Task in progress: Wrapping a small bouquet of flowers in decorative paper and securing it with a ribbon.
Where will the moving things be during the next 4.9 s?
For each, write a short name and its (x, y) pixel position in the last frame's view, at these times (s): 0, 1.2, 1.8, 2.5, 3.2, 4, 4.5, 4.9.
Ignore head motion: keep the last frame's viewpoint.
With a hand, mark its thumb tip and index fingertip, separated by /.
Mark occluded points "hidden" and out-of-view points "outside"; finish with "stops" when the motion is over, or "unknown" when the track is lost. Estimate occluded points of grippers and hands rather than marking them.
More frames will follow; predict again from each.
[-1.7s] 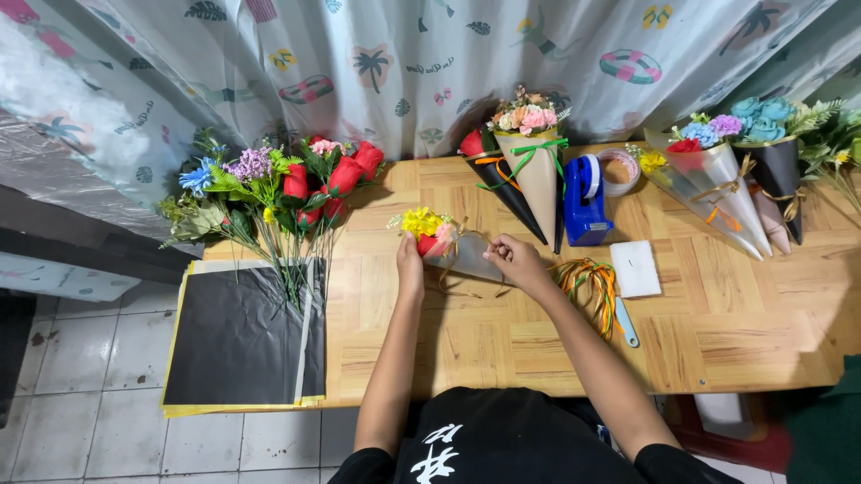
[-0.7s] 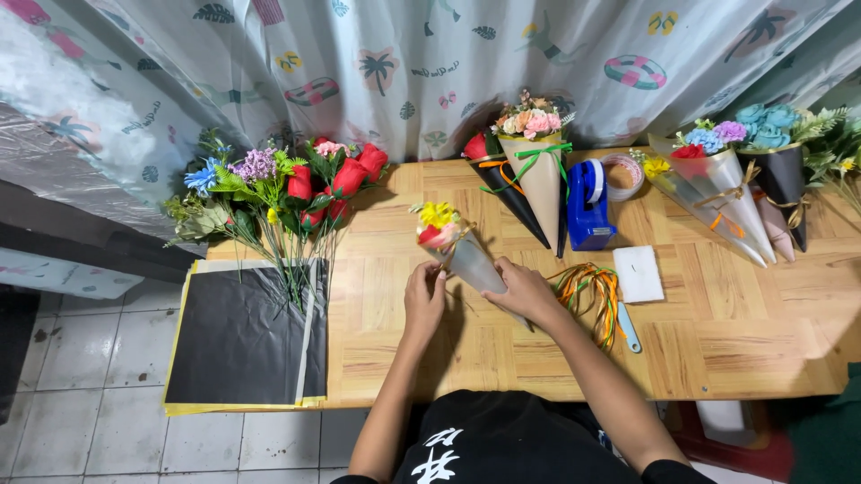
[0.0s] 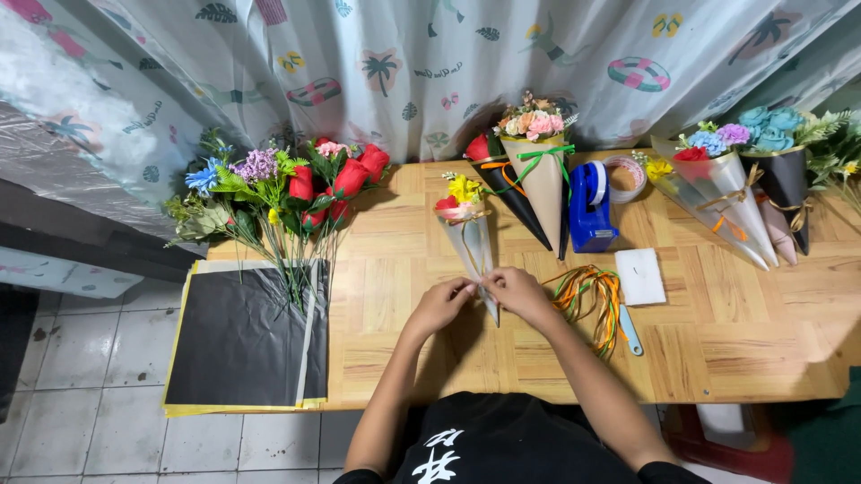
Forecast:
left hand: (475, 287)/(480, 287) (445, 214)/(445, 219) (440, 215)/(443, 219) (428, 216)/(437, 213) (456, 202)/(460, 207) (469, 213)/(466, 214) stops
right hand: (480, 281)/(485, 292) (491, 206)/(489, 212) (493, 200)/(487, 208) (491, 203)/(491, 203) (471, 238)/(472, 224) stops

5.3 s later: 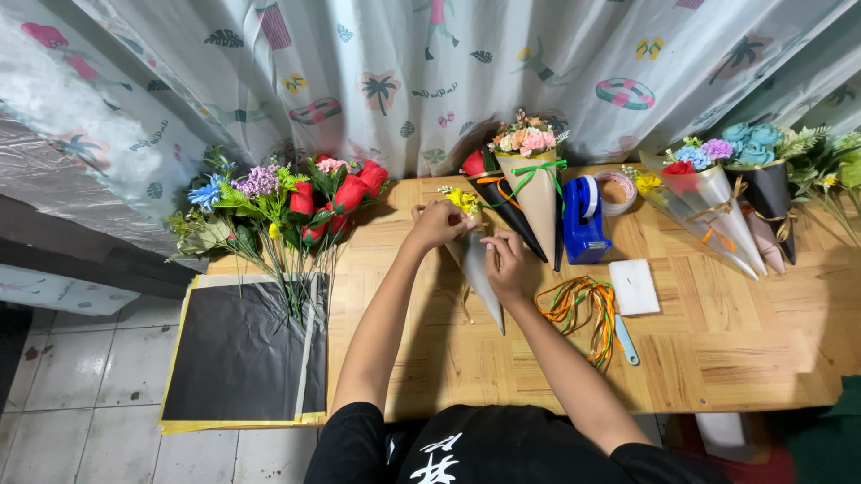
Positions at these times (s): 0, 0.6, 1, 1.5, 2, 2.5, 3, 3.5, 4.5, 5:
small bouquet in translucent paper cone with gold ribbon: (471, 250) (468, 234) (470, 236) (464, 241) (448, 252) stops
left hand: (468, 226)/(464, 225) (454, 213)/(451, 213) (446, 204)/(437, 193) (405, 215)/(440, 222) (403, 227)/(417, 225) (394, 232)/(410, 229) stops
right hand: (490, 242)/(481, 241) (496, 281)/(501, 262) (507, 278)/(500, 273) (499, 286)/(501, 281) (525, 280)/(516, 273) (522, 278)/(525, 276) (527, 275)/(524, 275) (529, 274)/(521, 271) (521, 279)/(515, 274) (525, 275)/(512, 273)

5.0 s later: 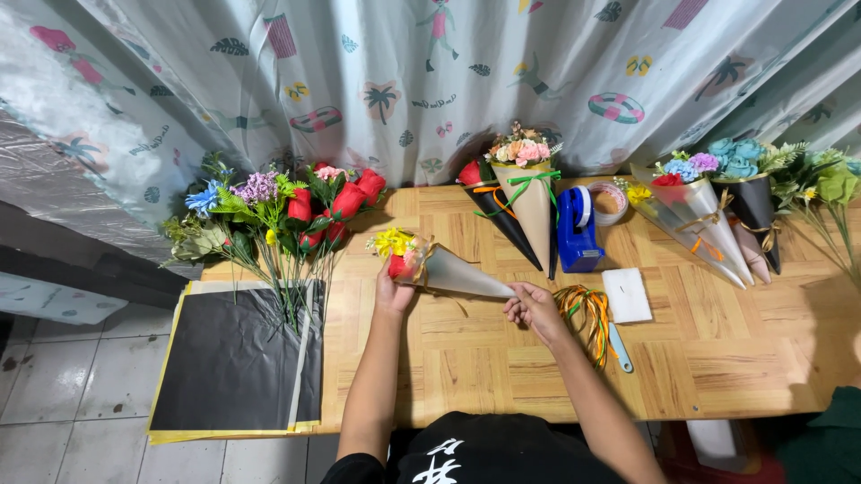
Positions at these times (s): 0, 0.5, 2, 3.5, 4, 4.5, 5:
left hand: (393, 248)/(408, 242) (392, 249)/(407, 242) (392, 247)/(407, 242) (400, 248)/(415, 245) (408, 246)/(421, 246) (389, 224)/(383, 220) (429, 245)/(434, 245)
right hand: (518, 286)/(505, 284) (519, 287)/(507, 285) (532, 304)/(528, 291) (494, 318)/(494, 303) (490, 323)/(495, 321) stops

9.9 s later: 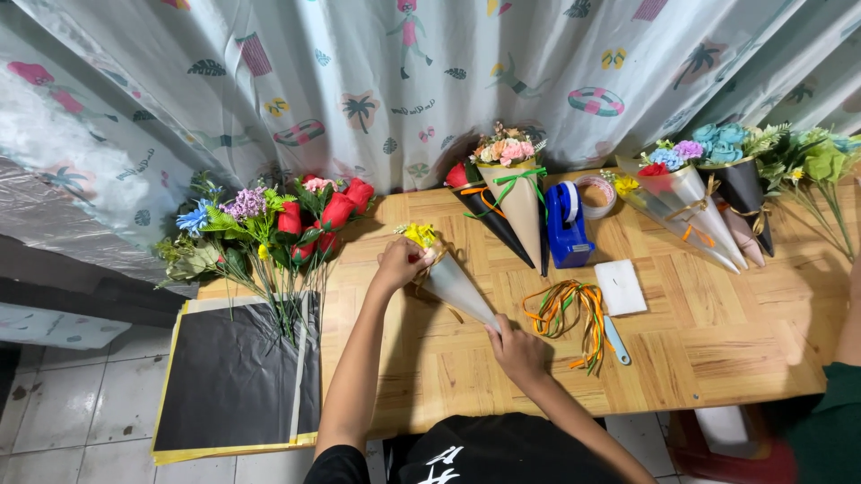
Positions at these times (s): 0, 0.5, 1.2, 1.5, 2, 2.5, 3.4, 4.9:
right hand: (486, 331)/(496, 322) (486, 330)/(496, 322) (484, 330)/(495, 323) (484, 329)/(494, 323) (485, 329)/(494, 323) (485, 329)/(494, 323) (485, 329)/(494, 323) (493, 288)/(494, 286)

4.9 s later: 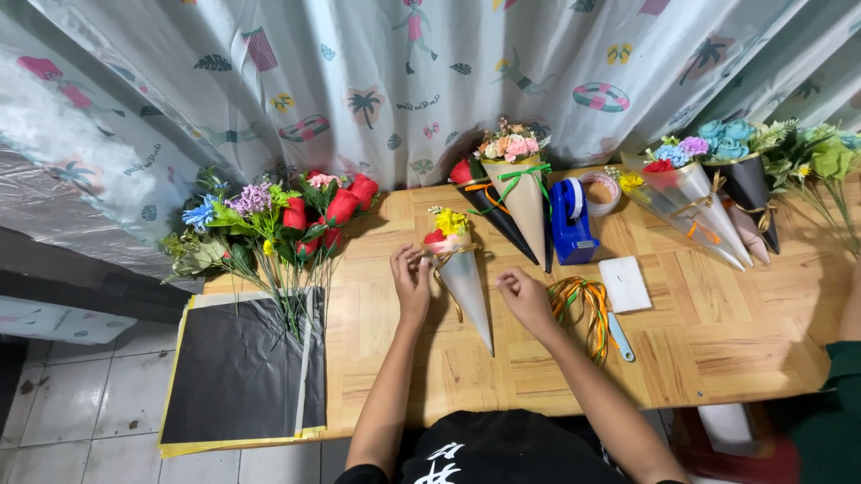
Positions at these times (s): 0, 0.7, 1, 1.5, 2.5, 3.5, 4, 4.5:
left hand: (425, 259)/(422, 250) (452, 284)/(446, 287) (461, 291)/(464, 291) (426, 268)/(429, 280) (432, 247)/(430, 256) (459, 246)/(454, 249) (456, 252)/(454, 251) (447, 251)/(450, 252)
right hand: (497, 283)/(498, 282) (483, 268)/(481, 271) (475, 296)/(473, 304) (485, 264)/(483, 276) (478, 234)/(477, 239) (482, 339)/(491, 319) stops

